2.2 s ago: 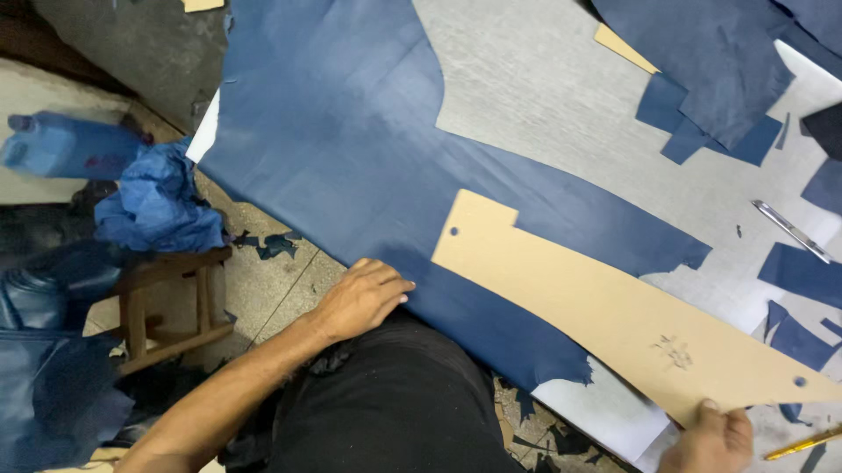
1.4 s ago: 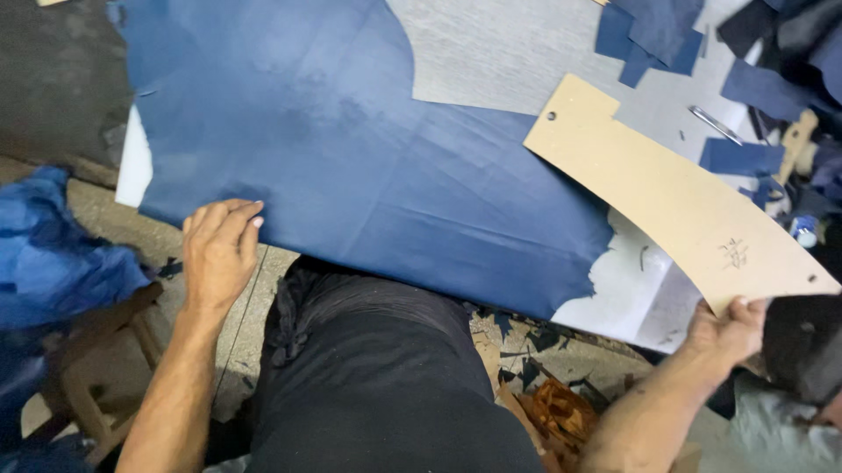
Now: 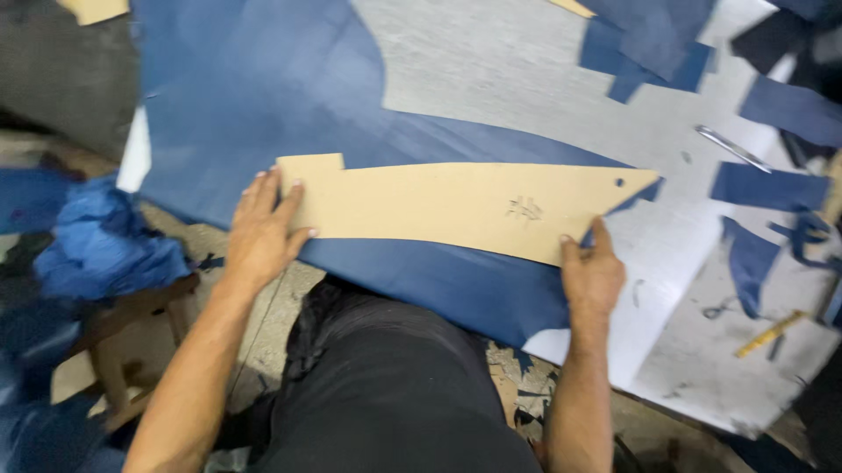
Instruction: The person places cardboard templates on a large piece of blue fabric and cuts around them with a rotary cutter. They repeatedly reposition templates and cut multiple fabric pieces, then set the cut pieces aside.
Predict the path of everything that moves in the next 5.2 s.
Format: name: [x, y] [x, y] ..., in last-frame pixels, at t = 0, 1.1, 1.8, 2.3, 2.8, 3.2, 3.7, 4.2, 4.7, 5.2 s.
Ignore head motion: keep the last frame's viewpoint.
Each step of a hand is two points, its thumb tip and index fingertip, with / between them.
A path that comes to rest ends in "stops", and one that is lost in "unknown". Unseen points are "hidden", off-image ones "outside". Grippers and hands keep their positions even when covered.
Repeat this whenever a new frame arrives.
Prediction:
long curved cardboard template: [460, 204] [460, 209] [475, 210] [466, 194] [413, 188] [451, 202] stops
silver cutting knife: [733, 148] [733, 148] [733, 148] [733, 148] [733, 148] [664, 85] [321, 170] [394, 162] [393, 197] [425, 186]
left hand: [310, 234]/[294, 185] [314, 240]/[293, 200] [313, 270]/[300, 229] [300, 234]/[289, 193] [291, 254]/[278, 223] [355, 249]/[323, 211] [357, 241]/[325, 197] [353, 235]/[325, 185] [352, 228]/[331, 169] [357, 242]/[335, 176]
right hand: [564, 237]/[600, 217] [570, 221]/[623, 182] [580, 212]/[650, 149] [573, 205]/[649, 153] [715, 142]/[740, 118] [647, 105]/[652, 92] [325, 187]/[284, 164] [396, 170]/[362, 155] [369, 215]/[365, 193] [432, 194]/[409, 168]

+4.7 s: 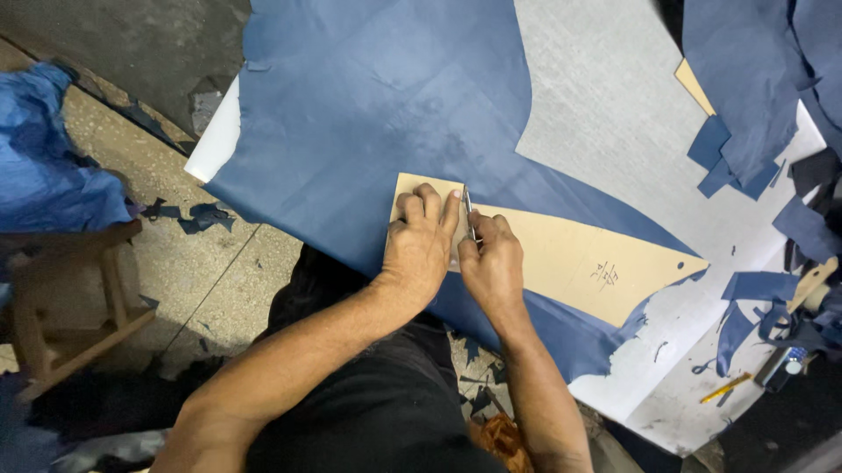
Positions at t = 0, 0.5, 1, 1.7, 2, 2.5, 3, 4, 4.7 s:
silver cutting knife: [470, 217] [513, 215] [728, 302] [713, 291] [718, 312] [701, 282] [630, 344] [536, 322] [449, 203]
left hand: [442, 244]/[452, 182] [442, 259]/[448, 188] [442, 248]/[436, 182] [650, 282]/[698, 270] [642, 279]/[701, 269] [641, 285]/[701, 264] [638, 274]/[701, 266] [559, 230]/[563, 224] [493, 180]/[511, 195]
right hand: [472, 241]/[472, 216] [531, 239]/[523, 208] [739, 317]/[738, 293] [707, 311]/[712, 291] [708, 336]/[716, 316] [683, 295]/[693, 286] [617, 366]/[627, 345] [527, 336]/[533, 311] [440, 208]/[451, 183]

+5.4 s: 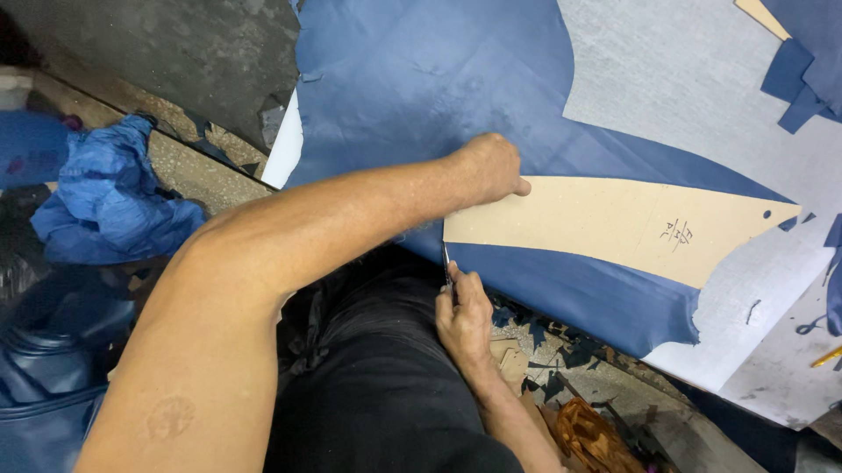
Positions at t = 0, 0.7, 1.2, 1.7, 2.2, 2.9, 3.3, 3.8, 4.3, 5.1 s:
long curved cardboard template: [612, 223] [612, 223] [619, 241] [646, 434] [566, 449] hidden hidden hidden hidden hidden
silver cutting knife: [449, 273] [599, 283] [657, 306] outside outside [838, 113] [728, 358] [537, 269] [564, 270] [774, 292]
long glossy blue leather panel: hidden hidden hidden [606, 246] [638, 262] [536, 230] [536, 230] [536, 230] [536, 230] [630, 264]
long matte blue leather panel: [818, 33] [818, 33] hidden hidden hidden [815, 20] [704, 182] [508, 228] [507, 198] [635, 258]
left hand: [490, 189]/[508, 195] [455, 187]/[511, 196] [447, 237]/[496, 174] [485, 213]/[480, 183] [516, 212]/[512, 202] [485, 303]/[482, 275] [647, 279]/[640, 221] [357, 239]/[361, 221] [365, 118]/[345, 106] [623, 239]/[612, 198]
right hand: [447, 292]/[451, 267] [626, 316]/[611, 285] [653, 311]/[688, 294] outside [580, 460]/[575, 455] outside [755, 357]/[726, 319] [541, 276]/[544, 242] [561, 278]/[574, 250] [768, 298]/[790, 286]

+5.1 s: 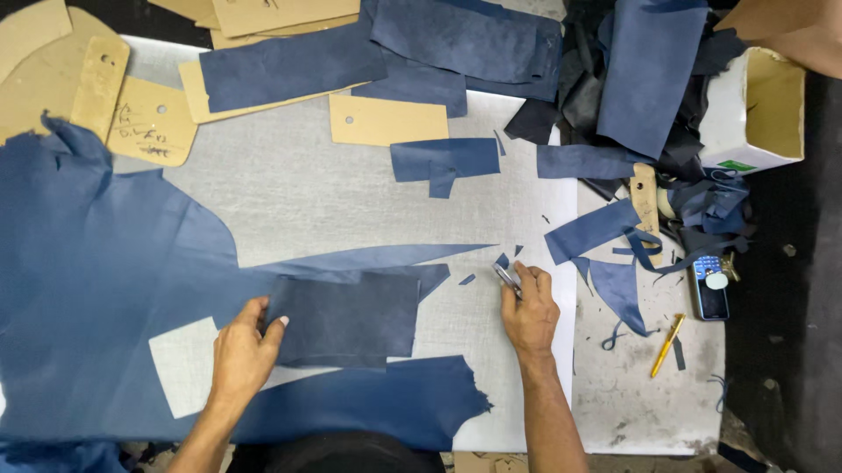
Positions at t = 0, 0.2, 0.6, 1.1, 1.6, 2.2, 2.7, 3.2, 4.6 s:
silver cutting knife: [508, 279] [503, 261] [500, 267] [514, 259] [462, 285] [456, 215] [569, 204] [572, 184] [356, 280]
long glossy blue leather panel: [349, 322] [416, 253] [377, 153] [335, 46] stops
long matte blue leather panel: [345, 315] [425, 238] [374, 136] [325, 39] stops
small rounded cardboard template: [100, 87] [100, 87] [100, 87] [100, 87] [100, 87] [100, 87] [100, 87] [100, 87] [183, 151]
left hand: [291, 312]/[268, 286] [377, 216]/[394, 205] unknown
right hand: [507, 286]/[516, 268] [503, 264]/[514, 249] [503, 265]/[512, 252] [517, 261]/[518, 253] [459, 300]/[458, 283] [445, 224]/[457, 226] [557, 211]/[569, 206] [547, 195]/[558, 192] [356, 278]/[357, 270]

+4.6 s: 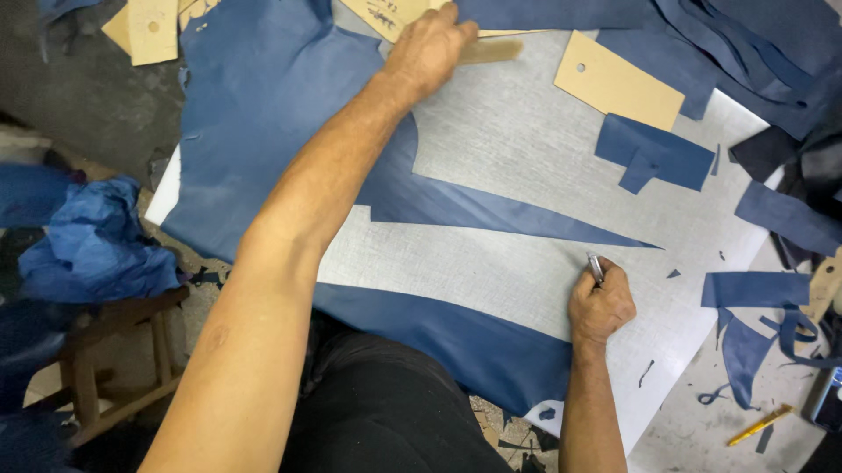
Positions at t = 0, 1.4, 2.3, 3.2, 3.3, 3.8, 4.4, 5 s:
silver cutting knife: [596, 269] [443, 187] [483, 255] [527, 204] [512, 196] [576, 218] [652, 184] [676, 168]
small rounded cardboard template: [467, 50] [451, 206] [463, 207] [446, 80] [438, 65] stops
small blue leather rectangle: hidden hidden hidden [471, 198] [464, 206] [513, 203] [596, 178] [645, 155]
stack of small blue leather pieces: [654, 154] [654, 154] [654, 154] [654, 154] [654, 154] [654, 154] [654, 154] [615, 171]
left hand: [454, 44]/[464, 36] [473, 278]/[453, 217] [477, 212]/[473, 201] [421, 111]/[451, 91] [444, 128]/[474, 99] [538, 198]/[536, 193] [576, 186]/[578, 137] [621, 148]/[620, 129]
right hand: [598, 268]/[602, 261] [472, 207]/[453, 179] [469, 269]/[477, 242] [497, 213]/[517, 205] [500, 211]/[512, 209] [564, 218]/[577, 199] [646, 181]/[649, 187] [684, 170]/[706, 176]

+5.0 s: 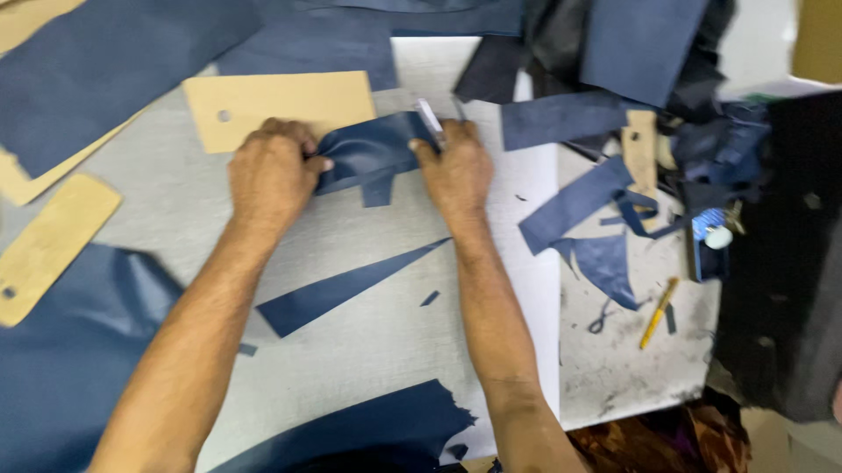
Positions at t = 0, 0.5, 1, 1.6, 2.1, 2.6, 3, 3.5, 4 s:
silver cutting knife: [430, 124] [636, 189] [581, 171] [511, 104] stops
large blue leather sheet: [66, 348] [66, 348] [66, 348] [66, 348] [66, 348] [177, 326] [143, 347] [188, 425] [244, 318]
small rounded cardboard template: [50, 247] [50, 247] [50, 247] [50, 247] [5, 236] outside stops
small blue leather rectangle: [372, 147] [546, 200] [538, 119] stops
stack of small blue leather pieces: [376, 164] [544, 215] [539, 123] stops
tapered blue leather offcut: [335, 292] [335, 292] [335, 292] [335, 289] [554, 284] [653, 300] stops
left hand: [331, 167]/[311, 152] [498, 204]/[486, 192] [372, 129]/[355, 99] [256, 339]/[246, 308] outside [138, 289]/[109, 248] [13, 413]/[8, 380] outside/[30, 448] [332, 393]/[311, 328]
right hand: [415, 141]/[443, 131] [595, 199]/[603, 188] [548, 171]/[571, 154] [394, 260]/[400, 258] [566, 327]/[588, 332] [412, 424]/[458, 413] [449, 422]/[460, 416] [598, 453]/[611, 452] [667, 420]/[698, 413]

